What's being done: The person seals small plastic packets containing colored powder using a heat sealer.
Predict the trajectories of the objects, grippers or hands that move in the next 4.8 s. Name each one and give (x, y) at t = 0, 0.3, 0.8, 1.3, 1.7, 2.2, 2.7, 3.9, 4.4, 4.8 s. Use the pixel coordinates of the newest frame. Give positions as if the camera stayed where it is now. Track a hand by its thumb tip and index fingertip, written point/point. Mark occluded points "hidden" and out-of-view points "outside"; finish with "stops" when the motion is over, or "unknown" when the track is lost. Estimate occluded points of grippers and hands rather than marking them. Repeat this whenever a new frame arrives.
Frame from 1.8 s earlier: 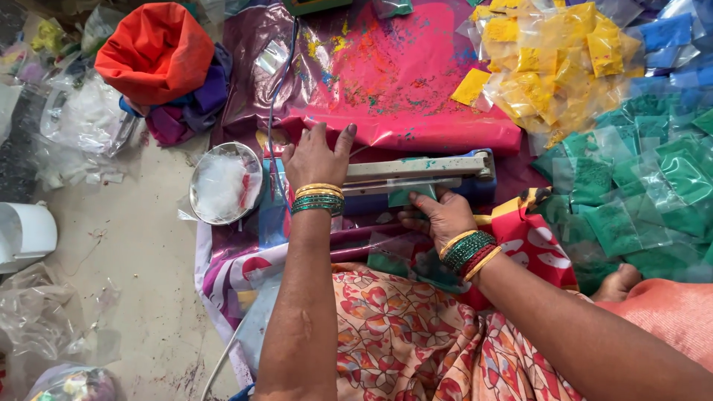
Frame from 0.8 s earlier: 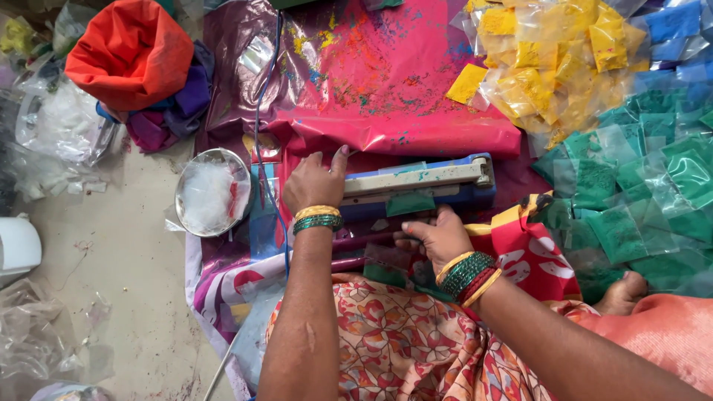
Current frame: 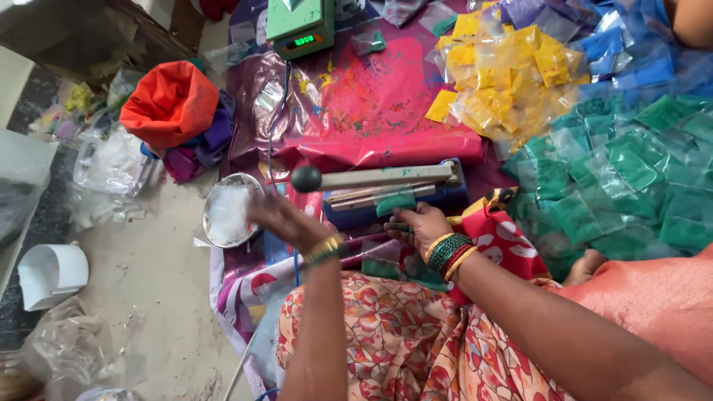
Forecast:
clear packet of green powder: (394, 202) (392, 203) (389, 204) (379, 238) (393, 246) (415, 252) (419, 230) hidden hidden hidden
clear packet of green powder: hidden hidden hidden hidden hidden (370, 81) (370, 81) (370, 81) (391, 105) (396, 242)
left hand: (281, 191)/(271, 187) (370, 212)/(368, 212) (375, 204)/(372, 202) (365, 239)/(367, 235) (380, 254)/(381, 252) (397, 251)/(401, 247) (382, 248)/(389, 248) (290, 248)/(325, 239) (289, 242)/(315, 238) (374, 256)/(365, 218)
right hand: (398, 209)/(401, 208) (402, 204)/(398, 204) (401, 197)/(396, 195) (388, 226)/(388, 226) (417, 249)/(415, 249) (433, 246)/(426, 241) (444, 221)/(442, 217) (391, 91)/(396, 65) (394, 93)/(390, 87) (417, 217)/(406, 215)

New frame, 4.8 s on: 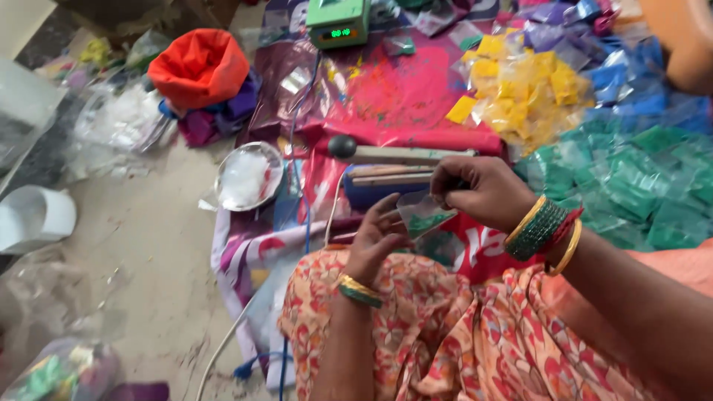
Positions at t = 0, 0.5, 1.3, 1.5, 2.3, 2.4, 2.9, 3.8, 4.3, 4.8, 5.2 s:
blue heat sealer with lever arm: (408, 157) (408, 157) (408, 157) (408, 157) (402, 173) (401, 175) (405, 177) (411, 180) (410, 170) stops
clear packet of green powder: (424, 217) (411, 243) (402, 218) (401, 217) (392, 207) (398, 203) (407, 192) (412, 195) stops
left hand: (397, 229)/(392, 196) (406, 243)/(407, 233) (392, 217)/(391, 219) (381, 216)/(376, 207) (365, 130)/(339, 117) (368, 133)/(340, 122) (371, 139)/(344, 126) (374, 144)/(347, 143) (359, 143)/(329, 125) (399, 198)/(400, 204) (400, 199)/(397, 200)
right hand: (448, 198)/(438, 194) (422, 241)/(421, 235) (408, 236)/(406, 229) (408, 228)/(403, 224) (398, 217)/(397, 216) (401, 213)/(400, 210) (409, 205)/(407, 199) (407, 228)/(407, 223) (413, 218)/(415, 214) (428, 204)/(423, 205) (430, 202)/(423, 201)

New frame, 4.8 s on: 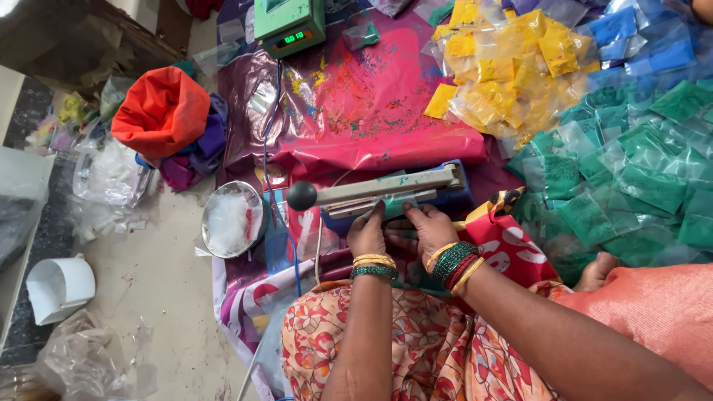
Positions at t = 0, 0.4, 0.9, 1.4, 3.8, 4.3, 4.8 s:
clear packet of green powder: (396, 202) (395, 200) (378, 213) (386, 275) hidden hidden hidden
clear packet of green powder: (361, 36) (361, 36) (361, 36) (361, 36) (376, 19) (372, 181) (410, 250)
left hand: (377, 204)/(382, 208) (379, 204)/(377, 204) (369, 219)/(366, 215) (370, 268)/(368, 262) unknown
right hand: (407, 206)/(404, 207) (409, 203)/(402, 202) (392, 212)/(387, 212) (393, 261)/(389, 260) (375, 67)/(362, 37) (400, 177)/(388, 170) (425, 252)/(409, 231)

